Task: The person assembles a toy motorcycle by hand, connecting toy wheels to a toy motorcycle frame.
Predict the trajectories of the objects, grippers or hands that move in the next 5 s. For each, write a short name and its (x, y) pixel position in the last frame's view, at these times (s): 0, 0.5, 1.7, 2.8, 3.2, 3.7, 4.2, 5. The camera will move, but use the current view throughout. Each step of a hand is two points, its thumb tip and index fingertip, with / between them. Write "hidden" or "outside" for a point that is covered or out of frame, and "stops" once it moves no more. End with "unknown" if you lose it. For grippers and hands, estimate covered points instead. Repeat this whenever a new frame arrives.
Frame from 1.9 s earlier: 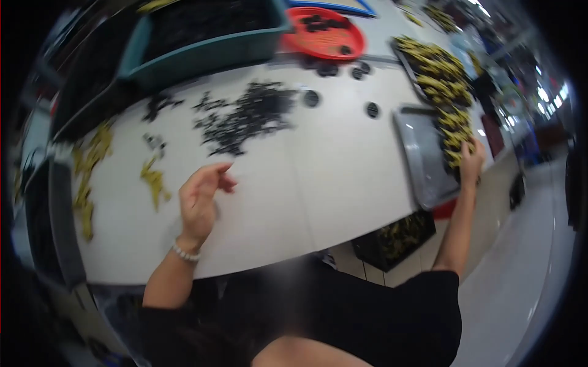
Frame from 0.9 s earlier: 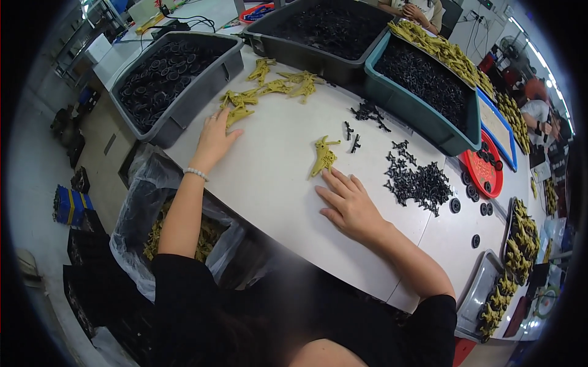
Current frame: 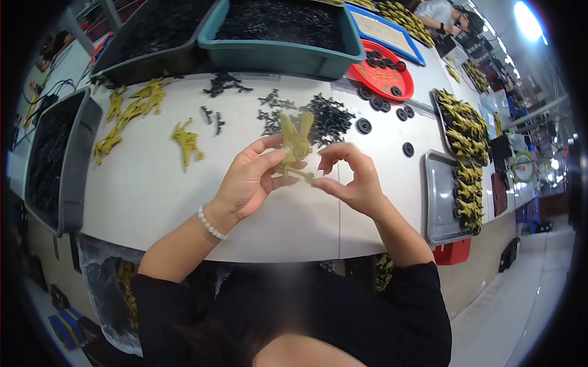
yellow motorcycle frame half: (292, 150) (308, 180) (281, 167) (300, 173) (300, 179) (289, 170) (282, 172) (281, 180)
yellow motorcycle frame half: (300, 145) (310, 175) (285, 173) (305, 172) (305, 179) (336, 164) (320, 201) (318, 199)
left hand: (281, 151)/(289, 138) (313, 184)/(304, 133) (294, 178)/(289, 155) (307, 196)/(307, 170) (305, 221)/(318, 189) (296, 215)/(310, 179) (252, 139)/(301, 169) (273, 148)/(298, 176)
right hand: (315, 181)/(319, 152) (341, 170)/(325, 175) (311, 192)/(319, 190) (313, 209)/(310, 199) (314, 210)/(314, 204) (352, 180)/(350, 173) (348, 180)/(344, 171) (330, 202)/(325, 177)

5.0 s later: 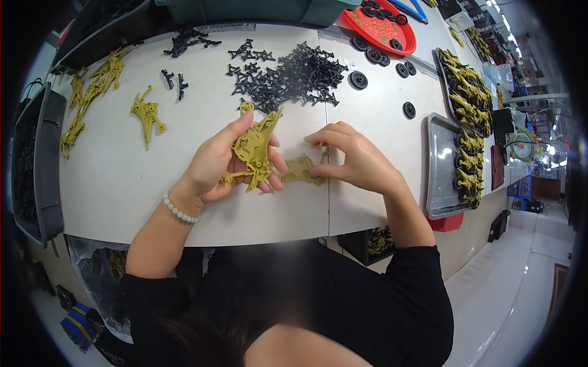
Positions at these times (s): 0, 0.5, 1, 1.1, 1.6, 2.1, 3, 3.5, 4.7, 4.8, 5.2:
yellow motorcycle frame half: (254, 150) (254, 145) (262, 152) (263, 151) (268, 155) (281, 126) (266, 161) (264, 165) (258, 161) (262, 165) (268, 168)
small black plastic kickstand: hidden hidden (329, 96) (333, 97) (307, 138) (315, 132) (302, 145) (291, 154) (285, 163) (286, 167) (287, 173)
black spoked toy wheel: (357, 80) (357, 80) (357, 80) (357, 80) (357, 80) (357, 80) (357, 80) (357, 80) (357, 80) (360, 78) (302, 151)
left hand: (243, 111)/(277, 143) (244, 108)/(282, 138) (253, 118)/(282, 142) (254, 117)/(286, 138) (255, 123)/(284, 141) (255, 123)/(274, 107) (269, 134)/(271, 138) (271, 138)/(273, 140) (244, 120)/(284, 136) (246, 122)/(288, 136) (255, 129)/(289, 151)
right hand: (317, 171)/(310, 142) (319, 158)/(318, 148) (336, 104)/(338, 93) (340, 104)/(340, 91) (312, 139)/(305, 118) (313, 132)/(308, 118) (309, 145)/(306, 140) (298, 156)/(296, 151) (360, 86)/(366, 70) (359, 87)/(364, 70) (316, 166)/(297, 134)

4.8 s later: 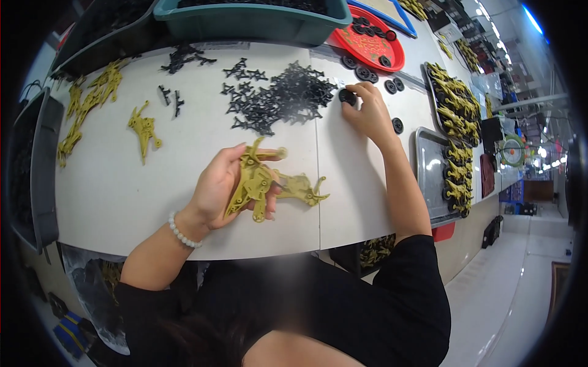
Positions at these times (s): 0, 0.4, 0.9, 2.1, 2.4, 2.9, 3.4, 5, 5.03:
yellow motorcycle frame half: (254, 183) (259, 186) (255, 188) (251, 175) (250, 177) (264, 181) (269, 184) (277, 208) (277, 208)
small black plastic kickstand: (277, 184) (278, 190) (280, 198) hidden hidden hidden (289, 201) (286, 231) (286, 231)
black spoked toy wheel: (347, 96) (291, 170) (287, 165) (274, 151) (271, 148) (285, 164) (297, 172) (309, 209) (310, 209)
black spoked toy wheel: (397, 126) (397, 126) (397, 126) (250, 210) (251, 208) (262, 215) (258, 216) (253, 230) (253, 232)
black toy handlebar: (177, 103) (177, 103) (177, 103) (177, 103) (177, 103) (177, 103) (215, 84) (283, 182) (283, 182)
left hand: (239, 142)/(278, 155) (247, 148)/(279, 169) (247, 148)/(273, 168) (241, 140)/(266, 151) (237, 137)/(265, 152) (256, 150)/(282, 167) (262, 159)/(289, 173) (281, 188)/(287, 208) (281, 188)/(288, 207)
right hand: (347, 105)/(352, 88) (305, 183)/(287, 153) (312, 173)/(309, 139) (265, 226)/(246, 203) (302, 148)/(298, 129) (190, 100)/(187, 89) (235, 82)/(229, 77) (297, 172)/(287, 173) (295, 172)/(287, 172)

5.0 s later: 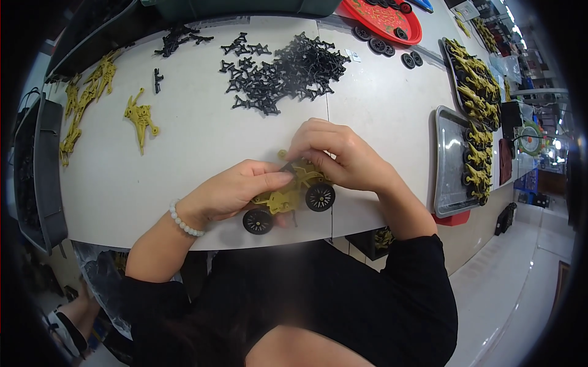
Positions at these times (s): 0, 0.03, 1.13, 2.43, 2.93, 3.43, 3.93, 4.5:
yellow motorcycle frame half: (285, 195) (285, 194) (269, 135) (275, 154) (270, 145) (274, 146) (269, 145) (269, 146)
yellow motorcycle frame half: (304, 178) (304, 178) (304, 178) (271, 148) (272, 137) (277, 139) (270, 139) (269, 150)
small black plastic kickstand: (295, 219) (295, 220) (282, 161) (286, 173) (283, 164) (285, 169) (283, 168) (281, 172)
black spoked toy wheel: (320, 196) (321, 197) (308, 138) (309, 157) (308, 144) (310, 149) (311, 145) (306, 155)
black spoked toy wheel: (258, 220) (258, 222) (240, 163) (246, 167) (245, 167) (250, 170) (249, 172) (241, 163)
black toy handlebar: (290, 166) (290, 166) (267, 107) (283, 115) (276, 105) (285, 110) (281, 109) (290, 120)
left hand: (289, 173)/(297, 194) (288, 172)/(297, 192) (252, 131)/(273, 124) (227, 108)/(282, 128) (249, 122)/(272, 125) (253, 128)/(273, 132) (267, 141)/(272, 131) (275, 159)/(272, 141)
right hand: (307, 154)/(295, 155) (305, 154)/(295, 154) (334, 147)/(343, 106) (306, 136)/(296, 129) (311, 136)/(321, 102) (302, 143)/(305, 112) (304, 147)/(304, 113) (294, 145)/(299, 131)

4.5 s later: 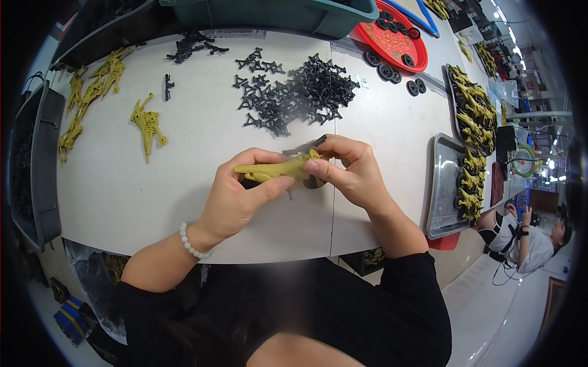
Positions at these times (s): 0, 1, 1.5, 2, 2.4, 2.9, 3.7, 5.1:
yellow motorcycle frame half: (279, 167) (286, 168) (285, 171) (279, 170) (261, 152) (261, 146) (266, 145) (462, 209)
yellow motorcycle frame half: (280, 172) (288, 174) (289, 177) (287, 171) (268, 156) (267, 150) (271, 149) (462, 209)
small black plastic kickstand: (289, 194) hidden hidden (309, 195) (302, 174) (300, 169) (299, 167) hidden
black spoked toy wheel: (315, 179) (333, 165) (329, 177) (323, 170) (302, 142) (298, 130) (301, 130) hidden
black spoked toy wheel: (251, 182) (247, 187) (262, 196) (277, 205) (277, 191) (280, 191) (274, 194) hidden
black toy handlebar: (305, 146) (315, 151) (290, 158) (270, 153) (235, 145) (236, 137) (246, 132) hidden
left hand: (286, 181)/(283, 162) (282, 181)/(283, 158) (288, 197)/(291, 181) (283, 190)/(288, 173) (268, 175)/(271, 149) (265, 162)/(271, 147) (271, 157)/(278, 150) (282, 179)/(291, 160)
right hand: (304, 169)/(309, 154) (307, 177)/(310, 153) (300, 189)/(306, 166) (311, 175)/(299, 156) (288, 190)/(291, 158) (288, 181)/(286, 154) (310, 155)/(303, 124) (469, 216)/(476, 213)

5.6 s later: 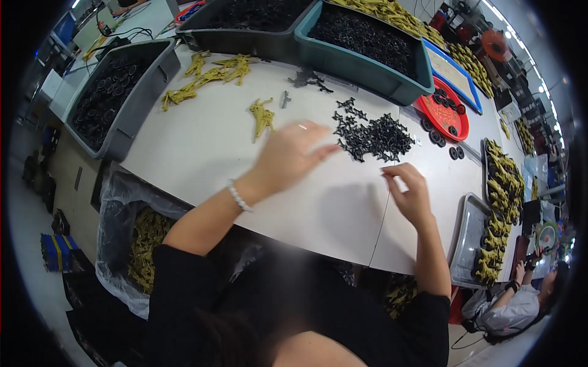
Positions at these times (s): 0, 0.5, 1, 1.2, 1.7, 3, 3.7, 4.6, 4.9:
yellow motorcycle frame half: (180, 95) (200, 98) (224, 104) (336, 161) (361, 166) (359, 186) (369, 161) (367, 170) (365, 169)
yellow motorcycle frame half: (180, 95) (202, 97) (228, 101) (338, 159) (361, 167) (374, 158) (380, 189) stops
small black plastic kickstand: hidden hidden hidden hidden hidden hidden hidden (401, 145) (408, 168)
left hand: (325, 149)/(323, 128) (184, 92)/(177, 80) (216, 119)/(217, 100) (311, 160)/(328, 137) (368, 181)/(372, 160) (355, 217)/(367, 170) (352, 154)/(372, 158) (356, 182)/(366, 174) (356, 180)/(365, 176)
right hand: (391, 177)/(389, 172) (381, 168)/(378, 163) (377, 171)/(376, 161) (349, 193)/(360, 148) (372, 191)/(376, 173) (387, 188)/(393, 181) (369, 197)/(378, 170) (406, 149)/(407, 143) (410, 168)/(405, 166)

